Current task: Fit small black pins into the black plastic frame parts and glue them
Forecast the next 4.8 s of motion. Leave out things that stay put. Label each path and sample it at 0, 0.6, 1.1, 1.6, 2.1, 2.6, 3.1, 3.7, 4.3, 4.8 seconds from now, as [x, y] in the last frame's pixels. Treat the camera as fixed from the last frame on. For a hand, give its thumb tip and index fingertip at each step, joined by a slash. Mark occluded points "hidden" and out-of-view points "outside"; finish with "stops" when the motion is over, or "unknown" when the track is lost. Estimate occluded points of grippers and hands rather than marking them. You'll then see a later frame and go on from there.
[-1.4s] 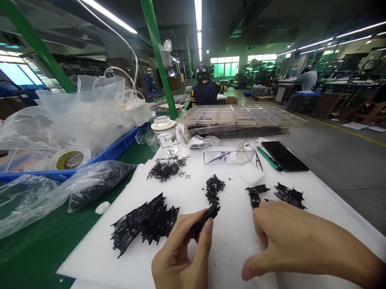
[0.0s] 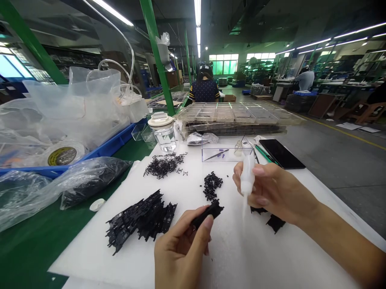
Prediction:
black plastic frame part: [209, 214] [214, 215] [218, 219] [217, 219] [219, 219] stops
white glue squeeze bottle: [247, 174] [245, 176] [253, 168] [260, 168] [263, 168] [266, 182] [263, 183] [262, 184] stops
left hand: [213, 215]/[210, 209] [212, 214]/[212, 211] [217, 217]/[217, 211] [214, 218]/[214, 213] [217, 218]/[214, 210] [218, 219]/[215, 211] [219, 216]/[215, 208] [220, 218]/[219, 214] stops
right hand: [246, 170]/[241, 181] [241, 162]/[239, 177] [250, 166]/[244, 166] [259, 168]/[255, 164] [258, 159]/[253, 175] [249, 176]/[241, 205] [245, 177]/[240, 206] [243, 178]/[239, 207] [243, 179]/[240, 208] [242, 182]/[242, 210]

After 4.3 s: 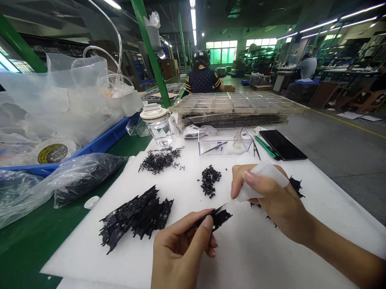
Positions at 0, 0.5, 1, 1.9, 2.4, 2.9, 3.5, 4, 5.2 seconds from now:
black plastic frame part: [217, 218] [217, 218] [215, 217] [196, 212] [199, 212] [200, 213] [202, 210] stops
white glue squeeze bottle: [263, 181] [262, 182] [264, 181] [228, 209] stops
thin metal applicator rod: [239, 135] [239, 135] [239, 135] [239, 135] [239, 135] [236, 134] hidden hidden [230, 131]
left hand: [216, 215]/[215, 208] [216, 214]/[215, 209] [215, 215]/[214, 210] [192, 214]/[189, 206] [194, 214]/[194, 206] [195, 214]/[197, 208] [194, 209]/[198, 200] [196, 209]/[200, 204] [196, 209]/[200, 201]
right hand: [242, 173]/[238, 205] [240, 176]/[240, 208] [244, 173]/[242, 204] [228, 215]/[219, 208] [254, 143]/[256, 145] [243, 128]/[243, 130] [235, 141]/[238, 144] [217, 167]/[218, 166] [248, 120]/[249, 121]

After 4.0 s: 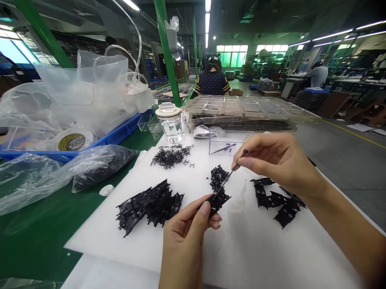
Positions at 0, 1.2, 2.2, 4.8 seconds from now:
black plastic frame part: [217, 202] [217, 201] [210, 204] [237, 274]
thin metal applicator rod: [231, 173] [249, 131] [255, 131] [238, 141]
left hand: [210, 201]/[212, 198] [210, 201]/[211, 196] [210, 209]/[192, 194] unknown
right hand: [235, 163]/[236, 162] [263, 122]/[264, 124] [260, 127]/[261, 127] [224, 250]/[252, 268]

